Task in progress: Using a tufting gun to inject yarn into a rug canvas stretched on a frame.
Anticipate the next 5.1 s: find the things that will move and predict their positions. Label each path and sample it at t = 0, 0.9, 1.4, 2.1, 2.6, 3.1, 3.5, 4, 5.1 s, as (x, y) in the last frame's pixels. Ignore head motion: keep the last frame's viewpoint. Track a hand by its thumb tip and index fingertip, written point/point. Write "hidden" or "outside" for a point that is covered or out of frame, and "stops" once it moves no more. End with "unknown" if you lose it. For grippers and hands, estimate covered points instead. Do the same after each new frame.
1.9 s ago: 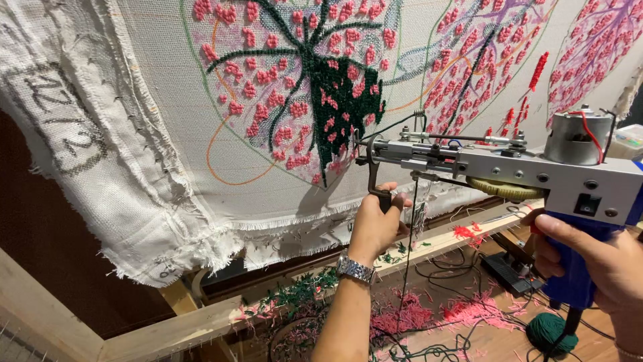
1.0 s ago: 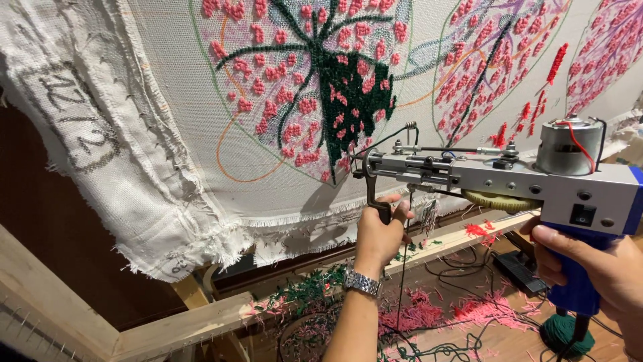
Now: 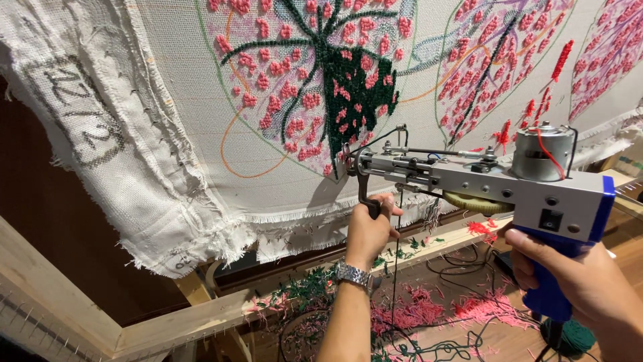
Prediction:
silver and blue tufting gun: (502, 188) (441, 226) (441, 232) (440, 218) (472, 216) (527, 205) (529, 203) (515, 201) (457, 210)
left hand: (391, 197)/(394, 199) (362, 189)/(365, 210) (360, 193)/(365, 216) (360, 182)/(363, 206) (373, 193)/(378, 194) (411, 210)/(419, 211) (417, 218)/(419, 223) (408, 220)/(414, 226) (382, 196)/(386, 201)
right hand: (515, 237)/(524, 247) (432, 271)/(435, 277) (433, 277)/(431, 275) (434, 264)/(438, 268) (469, 271)/(472, 264) (539, 268)/(523, 251) (541, 263)/(520, 249) (531, 261)/(509, 247) (460, 269)/(456, 251)

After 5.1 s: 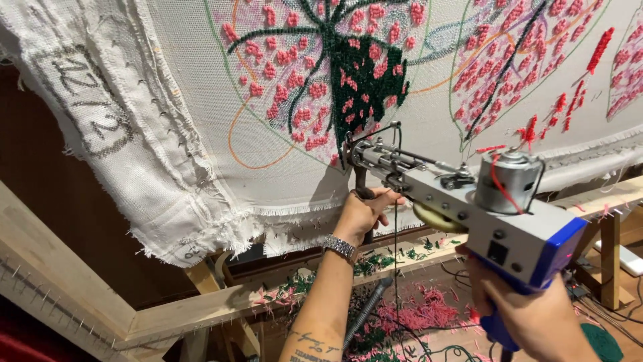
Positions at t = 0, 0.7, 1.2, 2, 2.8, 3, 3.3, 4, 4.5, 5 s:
silver and blue tufting gun: (475, 209) (473, 203) (522, 188) (563, 191) (555, 191) (562, 190) (559, 189) (498, 196) (479, 210) (485, 203)
left hand: (395, 193)/(399, 198) (394, 184)/(392, 181) (406, 198)/(415, 188) (434, 213)/(441, 217) (423, 224)/(430, 226) (426, 226)/(431, 230) (426, 228)/(429, 233) (415, 197)/(409, 208) (397, 190)/(396, 190) (401, 185)/(396, 183)
right hand: (476, 273)/(472, 253) (466, 253)/(470, 249) (534, 254)/(522, 236) (626, 256)/(591, 240) (568, 257)/(543, 241) (574, 255)/(547, 240) (575, 257)/(546, 241) (507, 261)/(503, 246) (475, 275)/(476, 258) (484, 266)/(477, 252)

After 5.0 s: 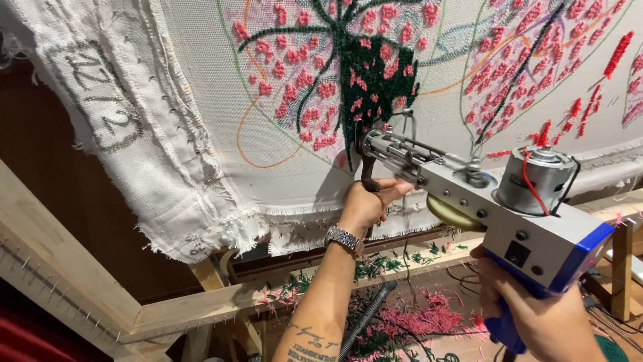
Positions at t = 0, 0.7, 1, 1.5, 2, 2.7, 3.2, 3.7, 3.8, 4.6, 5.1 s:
silver and blue tufting gun: (494, 209) (590, 207) (553, 212) (528, 204) (488, 215) (498, 207) (585, 208) (560, 213) (554, 212) (505, 209) (489, 214)
left hand: (409, 188)/(405, 186) (448, 211)/(454, 217) (439, 228)/(438, 237) (437, 216)/(427, 225) (417, 201)/(417, 204) (417, 193)/(416, 192) (445, 210)/(454, 213) (445, 231)/(446, 236) (447, 229)/(443, 235) (429, 203)/(428, 208) (421, 199)/(419, 198)
right hand: (491, 272)/(484, 257) (598, 279)/(574, 261) (571, 283)/(551, 260) (536, 272)/(527, 256) (489, 284)/(490, 265) (494, 273)/(493, 261) (592, 282)/(564, 260) (574, 286)/(554, 261) (567, 283)/(549, 260) (511, 278)/(508, 260) (486, 281)/(488, 267)

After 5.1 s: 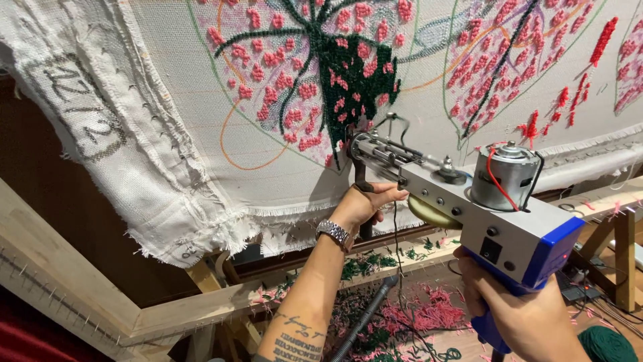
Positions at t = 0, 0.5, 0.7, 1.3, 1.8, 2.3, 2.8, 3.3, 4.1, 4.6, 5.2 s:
silver and blue tufting gun: (470, 205) (490, 200) (523, 200) (612, 192) (633, 170) (627, 190) (597, 193) (575, 187) (494, 200) (504, 193) (614, 180)
left hand: (405, 193)/(404, 192) (411, 191)/(412, 190) (420, 202)/(425, 202) (452, 191)/(461, 195) (454, 195)/(474, 187) (457, 208)/(466, 219) (452, 202)/(461, 206) (441, 196)/(447, 202) (418, 176)/(420, 182) (423, 174)/(424, 174) (470, 184)/(459, 176)
right hand: (466, 272)/(469, 258) (491, 268)/(490, 254) (530, 271)/(527, 255) (610, 264)/(570, 244) (579, 226)/(549, 212) (622, 261)/(580, 243) (605, 268)/(573, 251) (581, 261)/(557, 246) (497, 273)/(490, 256) (507, 269)/(502, 249) (613, 259)/(582, 242)

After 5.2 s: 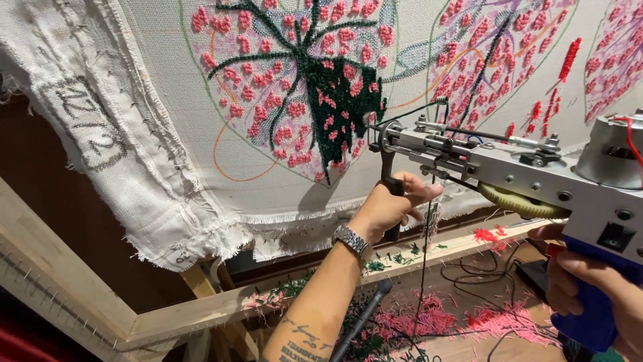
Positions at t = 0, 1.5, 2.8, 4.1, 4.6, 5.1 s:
silver and blue tufting gun: (558, 185) (560, 189) (513, 189) (480, 200) (507, 196) (575, 188)
left hand: (434, 190)/(427, 184) (427, 205)/(440, 192) (422, 200)/(420, 198) (398, 188)/(392, 181) (408, 193)/(408, 183) (439, 197)/(445, 186)
right hand: (561, 258)/(538, 243) (575, 261)/(551, 240) (521, 253)/(520, 242) (477, 266)/(472, 250) (509, 269)/(503, 250) (591, 264)/(562, 250)

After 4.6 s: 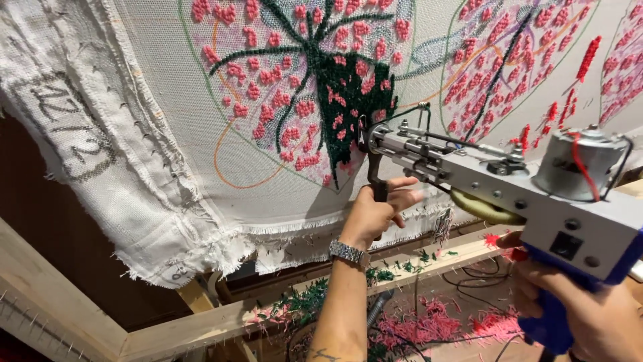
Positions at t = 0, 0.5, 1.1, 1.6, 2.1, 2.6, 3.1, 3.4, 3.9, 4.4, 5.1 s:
silver and blue tufting gun: (521, 194) (591, 185) (592, 181) (560, 182) (542, 179) (508, 179) (547, 169) (537, 170) (510, 176) (494, 181) (498, 180)
left hand: (416, 192)/(414, 181) (451, 197)/(455, 185) (449, 210)/(450, 209) (441, 223)/(435, 223) (438, 218)/(430, 217) (415, 193)/(391, 201) (406, 195)/(382, 213) (401, 195)/(376, 211) (378, 196)/(362, 199) (357, 181)/(348, 177) (357, 177)/(346, 165)
right hand: (526, 270)/(518, 250) (606, 262)/(572, 248) (606, 262)/(576, 244) (578, 258)/(550, 239) (558, 256)/(540, 239) (518, 249)/(520, 237) (560, 243)/(543, 227) (551, 242)/(536, 227) (520, 242)/(519, 231) (498, 245)/(493, 236) (501, 248)/(493, 238)

